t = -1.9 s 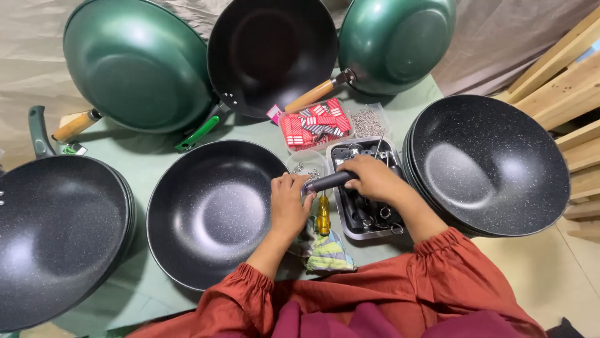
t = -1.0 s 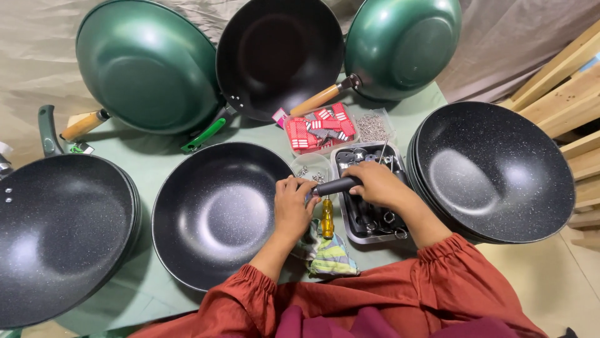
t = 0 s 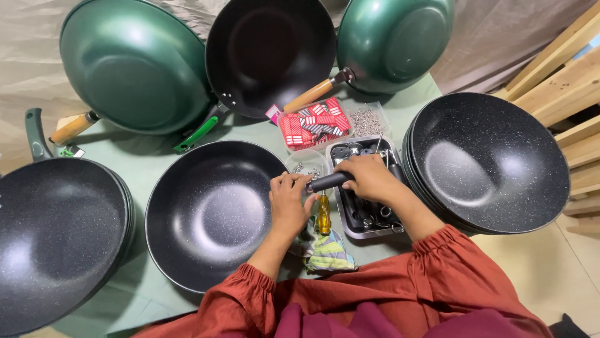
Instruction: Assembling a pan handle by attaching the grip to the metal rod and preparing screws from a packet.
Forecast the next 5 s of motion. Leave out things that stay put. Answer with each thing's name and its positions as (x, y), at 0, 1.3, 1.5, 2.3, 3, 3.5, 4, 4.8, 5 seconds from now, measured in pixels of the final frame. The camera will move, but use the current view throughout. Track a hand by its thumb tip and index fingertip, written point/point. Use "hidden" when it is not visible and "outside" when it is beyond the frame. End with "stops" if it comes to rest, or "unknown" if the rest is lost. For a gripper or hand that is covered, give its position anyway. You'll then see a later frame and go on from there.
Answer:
black tubular handle grip: (331, 181) (328, 188) (325, 198) (264, 281) stops
dark green handle end cap: hidden hidden hidden (250, 193) (242, 191) (193, 180) (206, 185) (204, 205) (216, 217)
metal rod with ring end: (379, 146) (370, 152) (383, 139) (230, 151) (246, 176) (256, 190) (267, 192) (280, 175) (277, 174)
left hand: (317, 198)/(312, 180) (306, 201)/(301, 179) (301, 202)/(296, 179) (261, 201)/(252, 178) (263, 199)/(252, 176) (188, 180)/(191, 176) (195, 180)/(205, 185) (191, 187)/(200, 183) (218, 195)/(216, 170)
right hand: (344, 185)/(338, 172) (363, 181)/(366, 172) (371, 172)/(374, 161) (271, 207)/(267, 170) (273, 205)/(264, 207) (301, 195)/(294, 201) (313, 198)/(307, 200) (332, 173)/(324, 177) (324, 173)/(318, 178)

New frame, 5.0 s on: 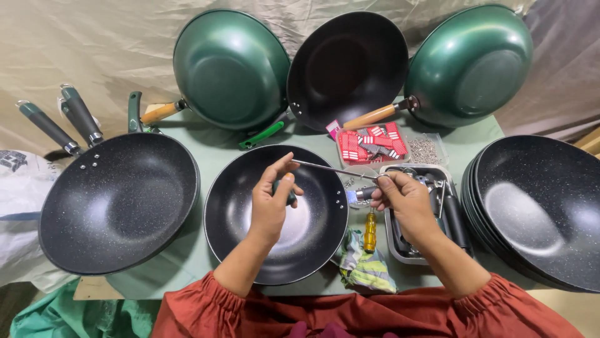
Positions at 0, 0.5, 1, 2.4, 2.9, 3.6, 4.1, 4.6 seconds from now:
black tubular handle grip: (371, 192) (371, 192) (371, 192) (371, 192) (371, 192) (371, 192) (371, 192) (428, 181)
dark green handle end cap: (285, 194) (298, 209) (299, 214) (265, 176) (260, 173) (321, 199) (342, 189) (432, 165)
metal rod with ring end: (337, 171) (340, 171) (327, 175) (315, 178) (309, 185) (293, 194) (309, 188) (402, 164)
left hand: (291, 176)/(292, 155) (299, 190)/(302, 175) (299, 196)/(303, 183) (253, 171)/(255, 157) (259, 168)/(255, 157) (309, 189)/(319, 183) (327, 185)/(330, 181) (393, 188)/(387, 171)
right hand: (382, 175)/(375, 180) (365, 161)/(362, 158) (340, 164)/(336, 155) (353, 191)/(347, 189) (350, 197)/(345, 193) (336, 203)/(331, 199) (361, 189)/(354, 186) (463, 163)/(458, 165)

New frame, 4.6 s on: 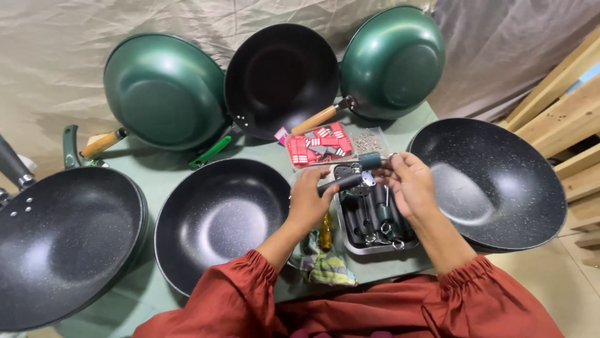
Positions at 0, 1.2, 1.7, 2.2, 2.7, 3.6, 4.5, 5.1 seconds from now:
dark green handle end cap: (370, 161) (369, 170) (364, 169) (365, 174) (366, 177) stops
metal rod with ring end: (343, 163) (383, 166) (376, 163) (377, 171) hidden hidden hidden hidden
left hand: (338, 188)/(330, 172) (316, 199)/(312, 189) (314, 202)/(311, 190) (314, 202)/(311, 189) (317, 203)/(312, 190) stops
right hand: (396, 154)/(393, 156) (397, 158)/(393, 158) (365, 168)/(376, 152) (360, 184)/(363, 163) (360, 190)/(363, 165) (363, 193)/(363, 169) (365, 193)/(364, 173) (362, 187)/(363, 173)

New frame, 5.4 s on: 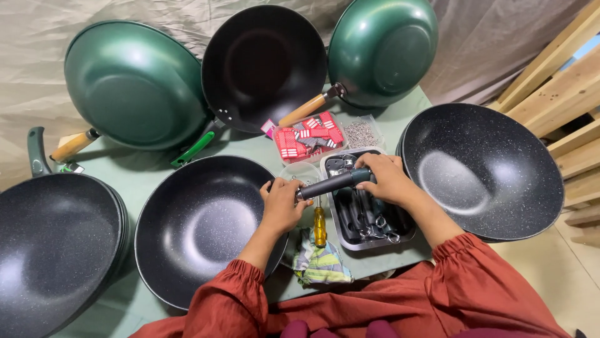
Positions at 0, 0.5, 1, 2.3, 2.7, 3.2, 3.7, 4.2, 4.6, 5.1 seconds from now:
right hand: (357, 188)/(358, 167) (357, 190)/(359, 169) (358, 186)/(360, 168) (356, 176)/(359, 169) (356, 185)/(359, 170) (355, 176)/(359, 169) (359, 176)/(362, 166) (371, 163)/(370, 154) (369, 160)/(369, 159) (374, 160)/(367, 159)

